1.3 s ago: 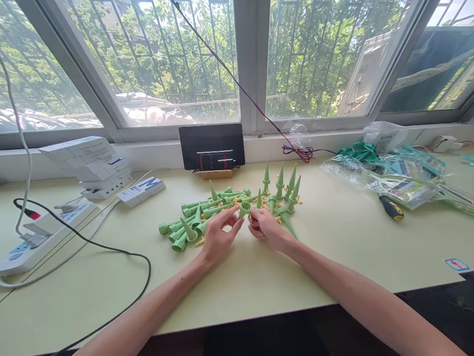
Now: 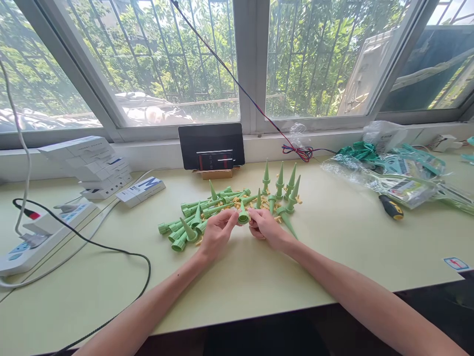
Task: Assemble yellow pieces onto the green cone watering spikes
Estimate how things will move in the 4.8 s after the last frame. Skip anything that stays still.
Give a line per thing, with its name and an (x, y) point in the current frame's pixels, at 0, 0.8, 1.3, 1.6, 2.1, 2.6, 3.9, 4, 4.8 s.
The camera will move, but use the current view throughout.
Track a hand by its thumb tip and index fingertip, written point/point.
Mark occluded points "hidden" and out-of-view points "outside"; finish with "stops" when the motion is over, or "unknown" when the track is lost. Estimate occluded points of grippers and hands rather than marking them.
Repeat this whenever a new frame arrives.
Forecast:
green cone watering spike: (243, 214) (245, 210) (245, 210) (244, 212) (245, 215) (245, 219) (239, 227) stops
left hand: (239, 215)/(242, 222) (242, 219)/(243, 215) (244, 220)/(244, 208) (243, 220)/(245, 209) (242, 220)/(247, 213) (244, 221)/(246, 222) (243, 216)/(243, 209) (243, 216)/(243, 209) (245, 217)/(245, 215)
right hand: (246, 210)/(257, 223) (246, 209)/(256, 222) (247, 208)/(255, 222) (247, 209)/(255, 222) (247, 208)/(256, 222) (247, 208)/(255, 222) (241, 211)/(247, 230) stops

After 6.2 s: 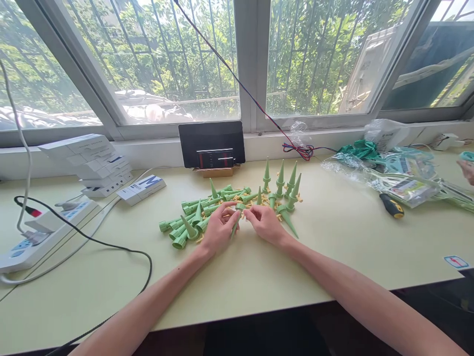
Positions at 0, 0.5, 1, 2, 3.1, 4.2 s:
green cone watering spike: (237, 219) (242, 227) stops
left hand: (242, 213)/(240, 206) (242, 216)/(242, 211) (235, 211)/(236, 209) (231, 217)/(233, 217) (232, 209)/(231, 212) (234, 207)/(231, 211)
right hand: (244, 211)/(250, 224) (249, 215)/(253, 225) (250, 212)/(249, 217) (252, 205)/(255, 217) (245, 216)/(260, 225) (244, 214)/(260, 222)

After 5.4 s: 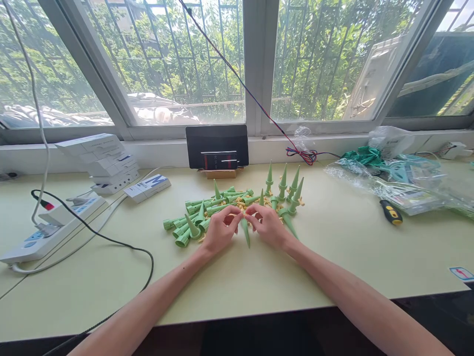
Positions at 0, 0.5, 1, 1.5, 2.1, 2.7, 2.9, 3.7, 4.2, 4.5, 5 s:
green cone watering spike: (245, 228) (245, 228) (246, 228) (246, 230) (245, 229) (239, 220) stops
left hand: (243, 215)/(242, 217) (240, 211)/(238, 213) (246, 221)/(246, 211) (245, 219)/(244, 217) (244, 217)/(241, 216) (239, 207)/(235, 209) (238, 206)/(235, 209) (239, 207)/(237, 210) stops
right hand: (245, 215)/(246, 219) (251, 208)/(252, 210) (252, 208)/(251, 210) (251, 207)/(251, 209) (251, 207)/(251, 213) (252, 203)/(256, 214) (251, 205)/(255, 214) (246, 213)/(246, 215) (246, 215)/(245, 214) (245, 215)/(245, 216) (245, 213)/(247, 222)

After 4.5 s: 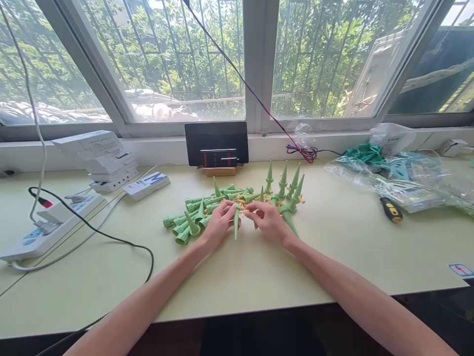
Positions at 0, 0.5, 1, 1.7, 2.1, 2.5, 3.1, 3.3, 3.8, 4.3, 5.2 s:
right hand: (245, 212)/(245, 213) (245, 211)/(247, 219) (247, 208)/(253, 227) (246, 208)/(251, 224) (246, 206)/(253, 228) (246, 207)/(253, 223) (247, 207)/(251, 222) (247, 206)/(253, 225) (244, 210)/(248, 215) stops

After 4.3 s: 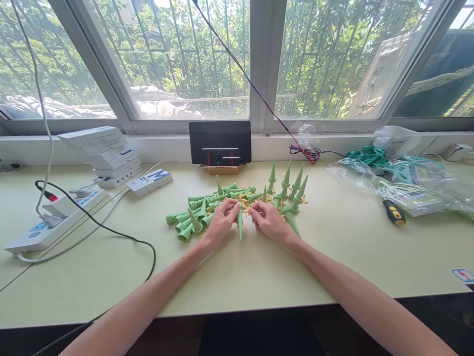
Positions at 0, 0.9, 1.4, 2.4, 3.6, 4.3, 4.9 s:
left hand: (244, 204)/(241, 208) (244, 204)/(242, 208) (245, 205)/(243, 209) (244, 204)/(242, 209) (243, 205)/(243, 209) (247, 208)/(248, 203) (251, 214)/(245, 204)

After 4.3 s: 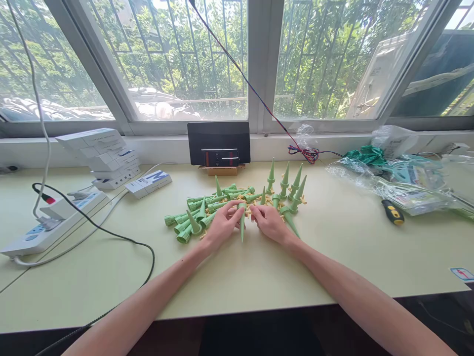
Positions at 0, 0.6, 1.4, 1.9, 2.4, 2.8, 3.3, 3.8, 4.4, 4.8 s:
left hand: (246, 208)/(247, 204) (250, 215)/(244, 205) (251, 218)/(247, 205) (251, 217)/(247, 205) (251, 216)/(245, 205) (251, 217)/(246, 205) (252, 219)/(248, 206) (251, 217)/(247, 205) (251, 216)/(246, 206) (252, 219)/(246, 205)

